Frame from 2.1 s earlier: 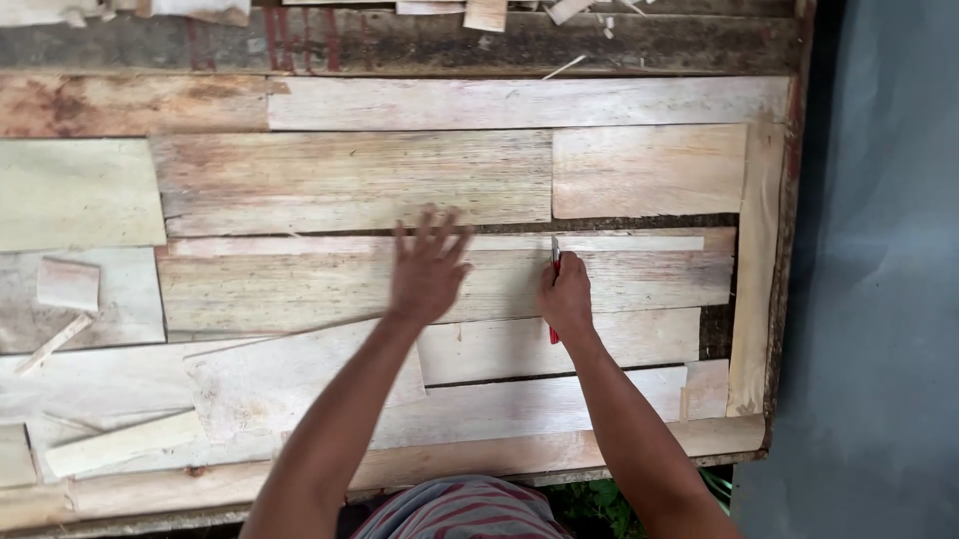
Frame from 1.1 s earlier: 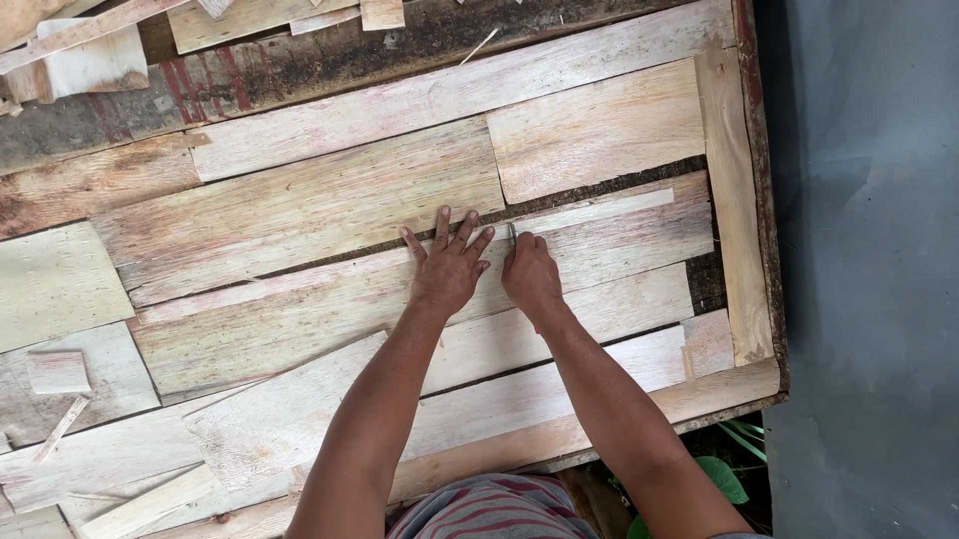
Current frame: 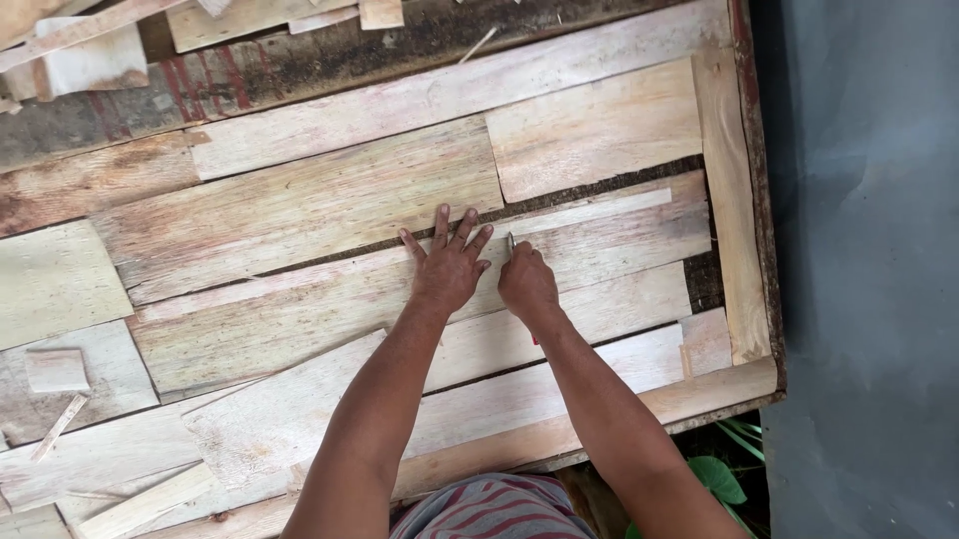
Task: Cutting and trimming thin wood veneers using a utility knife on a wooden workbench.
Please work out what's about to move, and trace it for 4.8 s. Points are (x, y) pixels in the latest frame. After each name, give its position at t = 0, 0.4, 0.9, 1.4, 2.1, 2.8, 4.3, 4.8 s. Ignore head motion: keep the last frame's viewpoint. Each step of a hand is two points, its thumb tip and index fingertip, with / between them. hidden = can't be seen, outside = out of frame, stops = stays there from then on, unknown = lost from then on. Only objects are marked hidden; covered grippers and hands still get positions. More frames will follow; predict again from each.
red utility knife: (523, 287) (532, 252) hidden hidden hidden (336, 535) outside outside
long narrow pale veneer strip: (403, 256) (403, 256) (412, 253) (415, 275) (353, 331) (293, 513) (266, 528) (252, 532)
left hand: (488, 262)/(489, 231) (477, 264)/(488, 231) (412, 294)/(398, 258) (331, 392)/(314, 373) (239, 492)/(232, 471) outside outside outside
right hand: (510, 263)/(517, 264) (514, 252)/(522, 227) (521, 254)/(529, 237) (468, 312)/(468, 280) (388, 364)/(384, 350) outside/(325, 532) outside outside

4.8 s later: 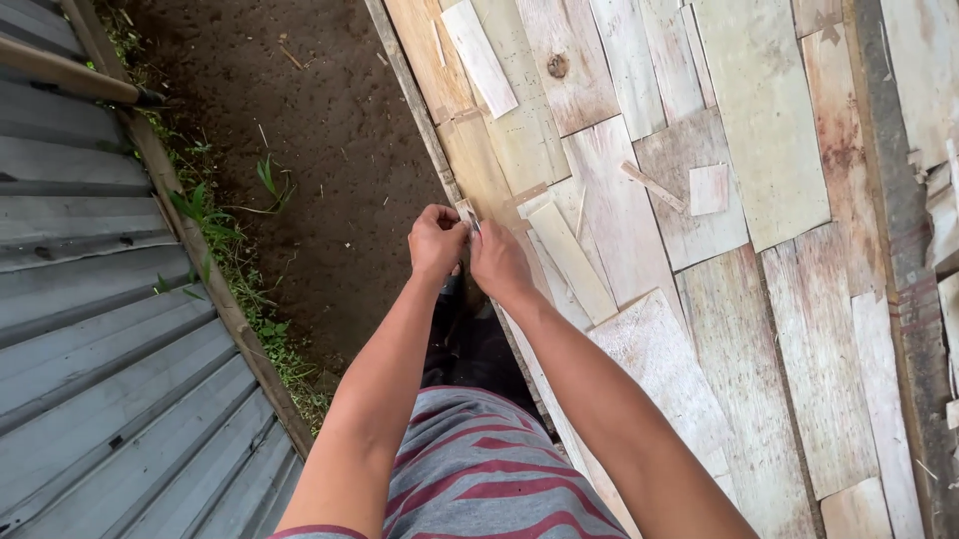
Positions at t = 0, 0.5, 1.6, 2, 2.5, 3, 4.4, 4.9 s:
left hand: (474, 229)/(465, 223) (465, 229)/(459, 223) (465, 227)/(460, 222) (456, 214)/(452, 213) (455, 213)/(453, 212) (454, 212)/(453, 211) (459, 218)/(453, 219) (473, 223)/(459, 228)
right hand: (474, 234)/(482, 240) (465, 228)/(476, 231) (470, 228)/(475, 226) (473, 229)/(473, 226) (473, 230)/(472, 227) (475, 236)/(475, 231) (483, 267)/(489, 265) (485, 273)/(489, 268)

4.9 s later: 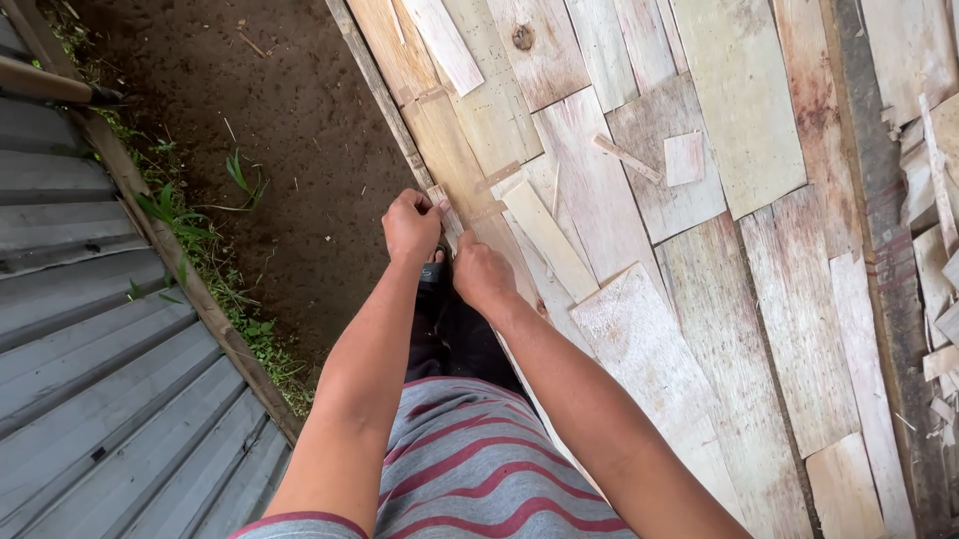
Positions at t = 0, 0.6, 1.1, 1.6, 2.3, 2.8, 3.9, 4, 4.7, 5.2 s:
left hand: (448, 206)/(434, 212) (442, 202)/(432, 211) (442, 204)/(432, 211) (455, 248)/(437, 243) (472, 255)/(456, 259) (468, 256)/(454, 259) (467, 251)/(452, 258) (466, 251)/(452, 257) (465, 254)/(449, 256) (478, 285)/(458, 278)
right hand: (465, 257)/(468, 252) (470, 269)/(475, 266) (475, 281)/(481, 280) (476, 287)/(477, 285) (484, 297)/(485, 295) (488, 312)/(492, 313) (505, 340)/(511, 338) (507, 343)/(512, 341) (511, 354)/(517, 353) (511, 351)/(515, 351)

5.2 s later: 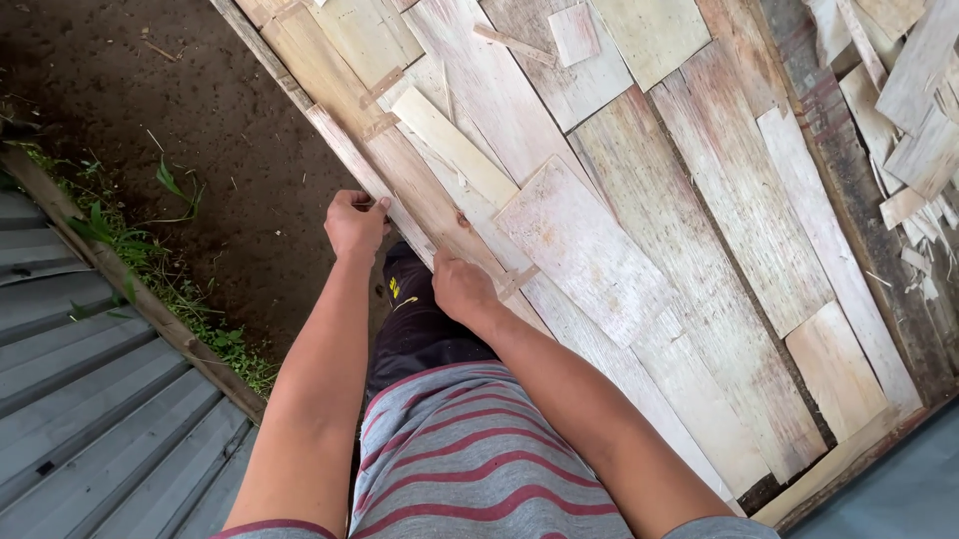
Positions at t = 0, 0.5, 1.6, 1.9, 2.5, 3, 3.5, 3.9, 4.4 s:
left hand: (384, 202)/(366, 202) (385, 202)/(368, 204) (382, 199)/(369, 203) (384, 200)/(369, 203) (384, 200)/(368, 204) (384, 200)/(369, 204) (410, 228)/(385, 221) (432, 244)/(399, 239) (428, 242)/(402, 240)
right hand: (442, 273)/(448, 273) (428, 254)/(439, 257) (428, 259)/(436, 260) (434, 267)/(441, 268) (440, 274)/(447, 275) (448, 286)/(458, 286) (451, 289)/(456, 290) (454, 292)/(456, 293) (465, 302)/(464, 303)

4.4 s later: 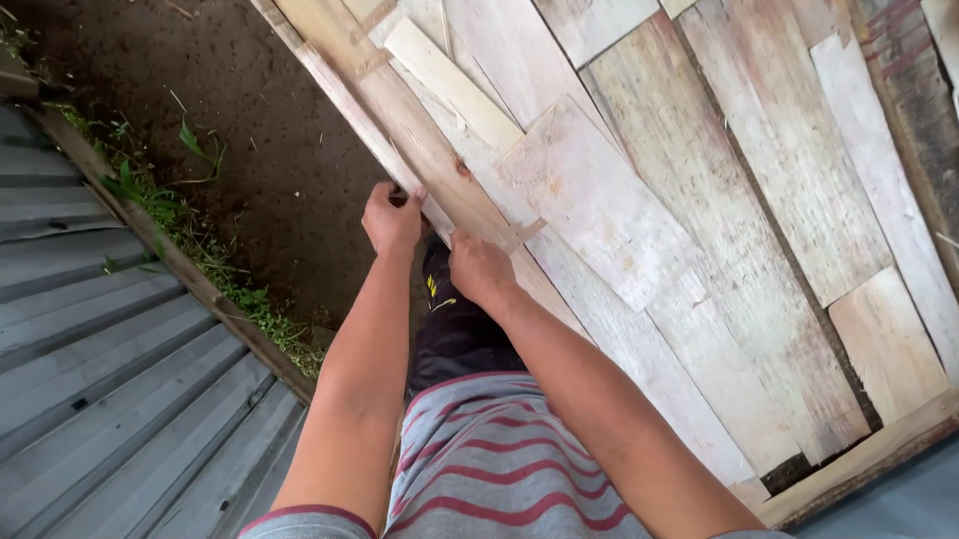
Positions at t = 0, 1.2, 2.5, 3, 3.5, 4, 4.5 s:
red utility knife: hidden hidden hidden (572, 340) (607, 348) (564, 333) (553, 323)
long narrow pale veneer strip: (435, 216) (441, 221) (457, 245) (469, 267) (479, 262) (464, 256) (456, 253)
left hand: (427, 191)/(401, 190) (424, 189)/(402, 191) (418, 193)/(404, 200) (411, 196)/(406, 208) (395, 178)/(402, 187) (400, 193)/(397, 192) (407, 206)/(401, 202)
right hand: (463, 254)/(464, 256) (482, 284)/(489, 283) (516, 334)/(530, 323) (553, 334)/(550, 324) (580, 341)/(583, 326) (540, 341)/(543, 326) (541, 342)/(545, 332)

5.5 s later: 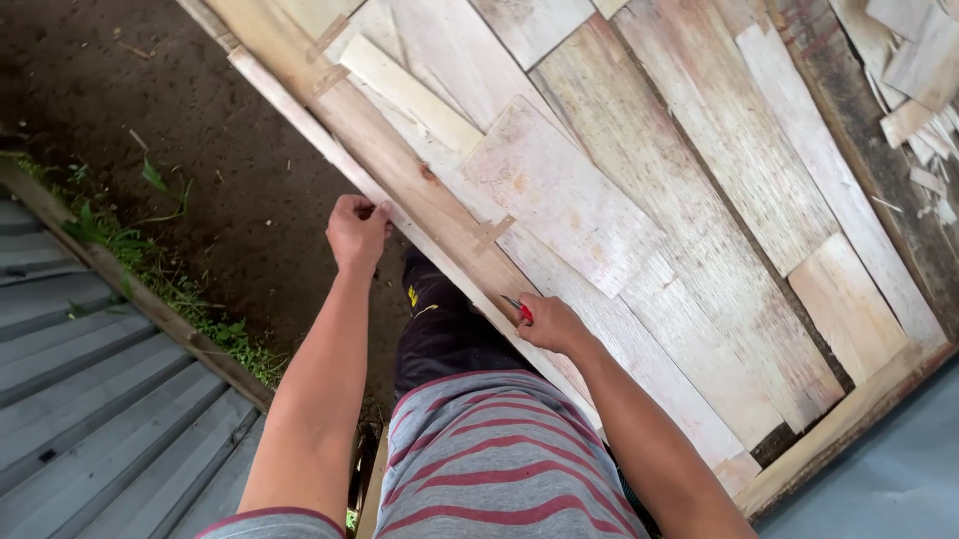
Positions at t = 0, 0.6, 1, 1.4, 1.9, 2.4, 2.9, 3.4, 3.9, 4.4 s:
red utility knife: (526, 314) hidden hidden hidden (435, 254) (436, 246) (430, 246) (431, 247) hidden hidden
long narrow pale veneer strip: (436, 256) (410, 230) stops
right hand: (517, 329)/(526, 322) (434, 250)/(443, 249) (432, 248)/(438, 247) (430, 251)/(437, 250) (426, 260)/(444, 248) (431, 251)/(448, 250) (426, 254)/(442, 254) (428, 256)/(443, 255) (432, 258)/(445, 259) (438, 264)/(450, 265)

